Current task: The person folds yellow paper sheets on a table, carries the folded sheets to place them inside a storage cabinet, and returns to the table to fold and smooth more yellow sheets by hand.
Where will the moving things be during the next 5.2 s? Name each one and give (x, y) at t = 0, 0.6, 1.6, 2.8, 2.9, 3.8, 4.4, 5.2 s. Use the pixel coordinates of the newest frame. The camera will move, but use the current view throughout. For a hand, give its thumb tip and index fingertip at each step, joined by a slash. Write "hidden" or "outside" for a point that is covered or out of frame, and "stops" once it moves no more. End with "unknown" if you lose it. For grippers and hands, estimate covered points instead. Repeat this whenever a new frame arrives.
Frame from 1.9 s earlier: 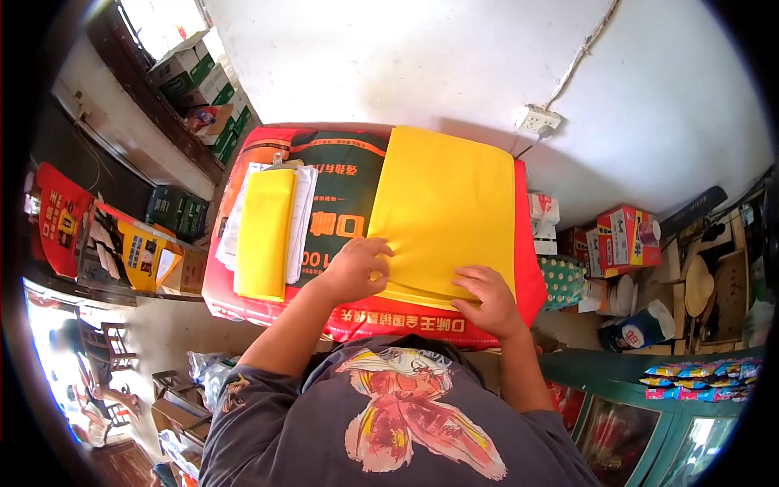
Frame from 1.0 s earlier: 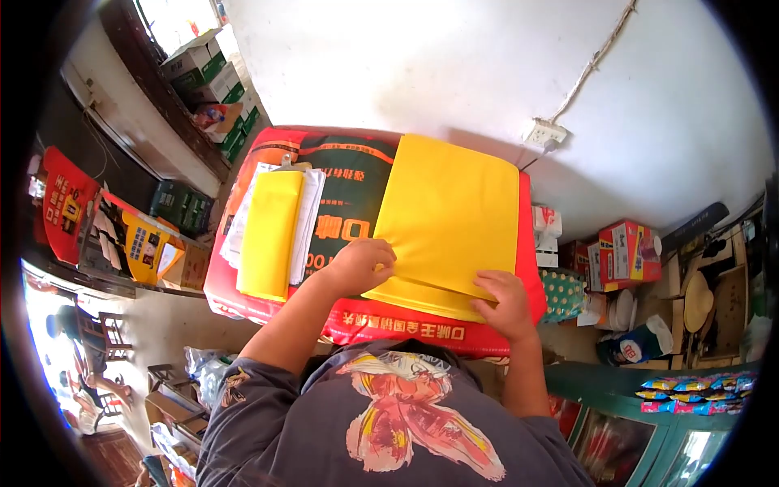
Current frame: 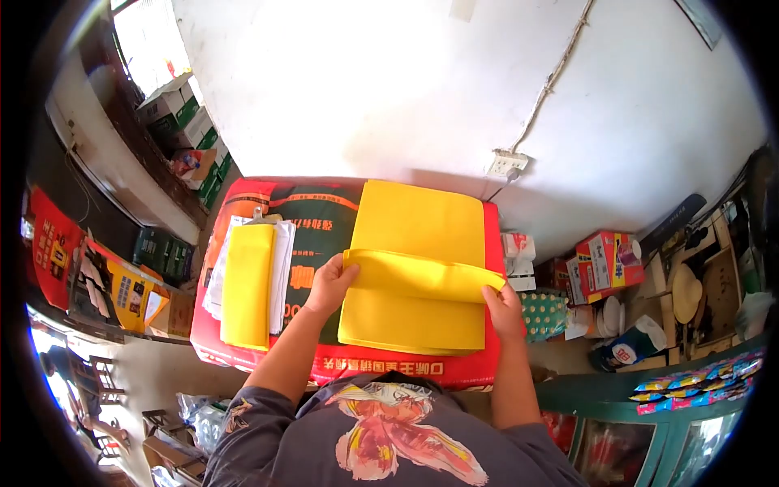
left hand: (358, 266)/(362, 260) (369, 265)/(371, 256) (363, 294)/(368, 276) (366, 294)/(370, 266) (367, 295)/(371, 267) (363, 293)/(366, 265) (362, 287)/(369, 275) (358, 270)/(359, 270)
right hand: (483, 290)/(483, 278) (487, 279)/(486, 268) (480, 311)/(481, 304) (457, 344)/(465, 304) (434, 323)/(440, 283) (391, 292)/(397, 255) (482, 332)/(487, 294) (480, 285)/(483, 280)

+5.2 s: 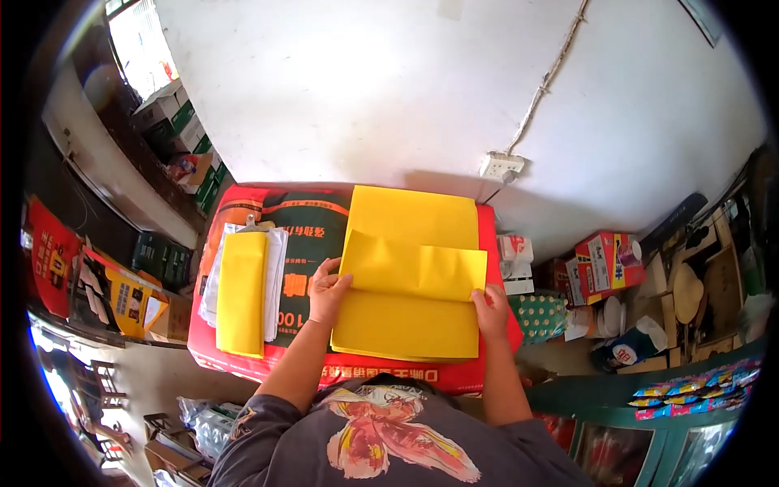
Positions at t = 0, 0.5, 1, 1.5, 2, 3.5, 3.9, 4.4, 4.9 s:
yellow paper sheet: (413, 253) (411, 247) (410, 243) (411, 242) (412, 242) (411, 245) (410, 245) (410, 237) (409, 284)
left hand: (350, 278)/(351, 278) (345, 276)/(337, 283) (344, 276)/(336, 284) (347, 275)/(339, 283) (348, 272)/(340, 277) (384, 281)/(385, 255) (366, 284)/(365, 253) (348, 285)/(359, 254) (351, 294)/(357, 279)
right hand: (474, 292)/(477, 287) (473, 285)/(480, 292) (474, 279)/(481, 288) (474, 280)/(479, 288) (473, 284)/(478, 290) (403, 283)/(408, 259) (489, 297)/(500, 275) (471, 286)/(468, 281) (467, 349)/(472, 325)

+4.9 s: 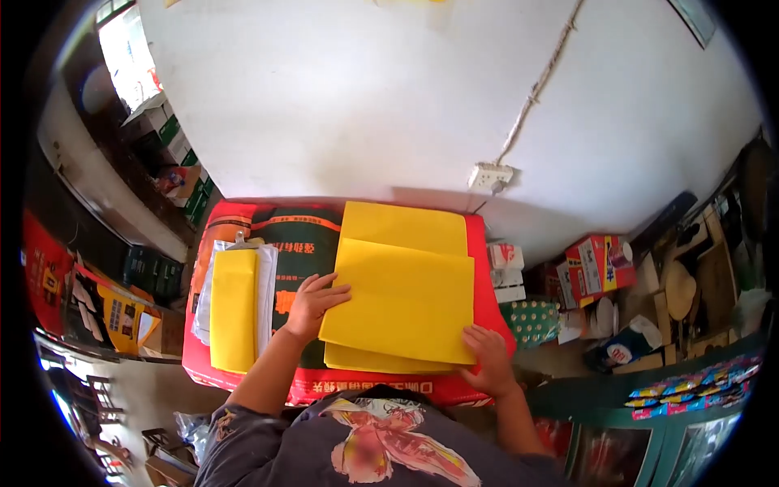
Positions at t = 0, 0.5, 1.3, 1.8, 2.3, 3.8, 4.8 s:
yellow paper sheet: (400, 301) (389, 325) (390, 304) (391, 306) (394, 308) (374, 312) (232, 311)
left hand: (343, 311)/(349, 297) (328, 337)/(332, 325) (326, 320)/(325, 320) (371, 304)/(370, 273) (397, 313)/(390, 284) (334, 306)/(321, 300) (222, 353)/(220, 352)
right hand: (461, 362)/(465, 339) (456, 350)/(456, 336) (458, 314)/(466, 311) (456, 315)/(463, 310) (427, 311)/(433, 282) (376, 315)/(380, 285) (498, 299)/(495, 285)

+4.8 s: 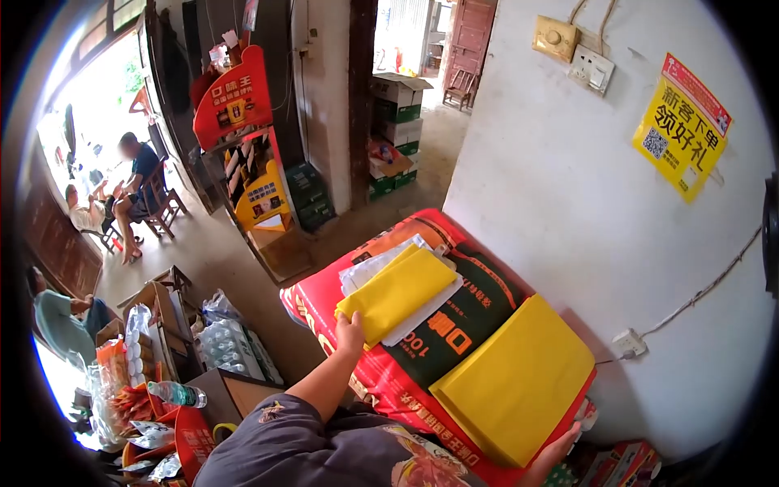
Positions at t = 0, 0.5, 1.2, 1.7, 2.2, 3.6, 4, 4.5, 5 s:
left hand: (356, 311)/(352, 308) (355, 317)/(353, 322) (453, 390)/(460, 382) (457, 409)/(468, 402) (463, 406)/(467, 402) (456, 405)/(471, 392) (460, 400)/(468, 394) (484, 380)/(487, 373) (479, 372)/(483, 367)
right hand: (575, 433)/(577, 423) (565, 437)/(569, 428) (510, 453)/(527, 438) (501, 451)/(517, 436) (501, 450)/(517, 436) (526, 446)/(534, 440) (527, 447)/(534, 440) (537, 445)/(545, 437) (539, 440)/(545, 433)

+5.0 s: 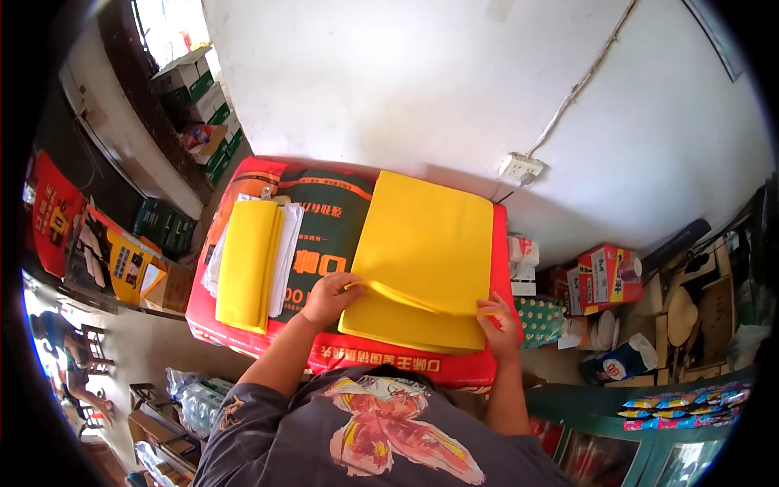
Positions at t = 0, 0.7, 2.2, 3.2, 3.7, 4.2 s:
yellow paper sheet: (426, 246) (432, 235) (428, 235) (427, 230) stops
left hand: (362, 289)/(362, 281) (379, 228)/(375, 219) (428, 262)/(426, 236) (392, 257)/(387, 230) (401, 271)/(408, 246) (386, 270)/(388, 242)
right hand: (479, 316)/(481, 305) (485, 269)/(489, 276) (484, 261)/(489, 263) (452, 269)/(472, 242) (421, 272)/(434, 245) (461, 282)/(476, 255)

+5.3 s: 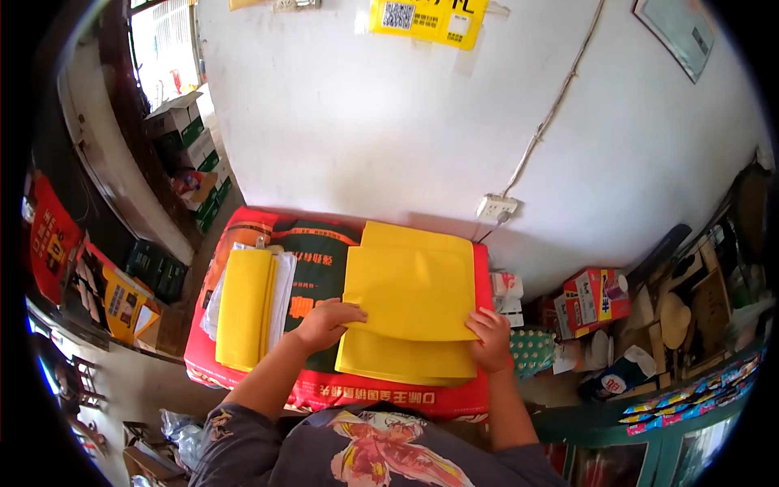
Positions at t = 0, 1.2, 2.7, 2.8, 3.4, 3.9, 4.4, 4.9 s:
yellow paper sheet: (410, 293) (417, 326) (413, 326) (412, 326) (411, 327) (412, 328) (406, 329) (408, 338)
left hand: (344, 329)/(363, 316) (354, 328)/(357, 324) (405, 318)/(406, 295) (399, 319)/(400, 295) (375, 323)/(370, 295) (371, 321)/(368, 296) (380, 321)/(383, 303) (369, 342)/(372, 320)
right hand: (474, 334)/(472, 319) (472, 361)/(473, 353) (399, 330)/(410, 305) (402, 330)/(412, 304) (416, 320)/(427, 295) (453, 335)/(471, 313) (445, 366)/(432, 364) (419, 348)/(417, 342)

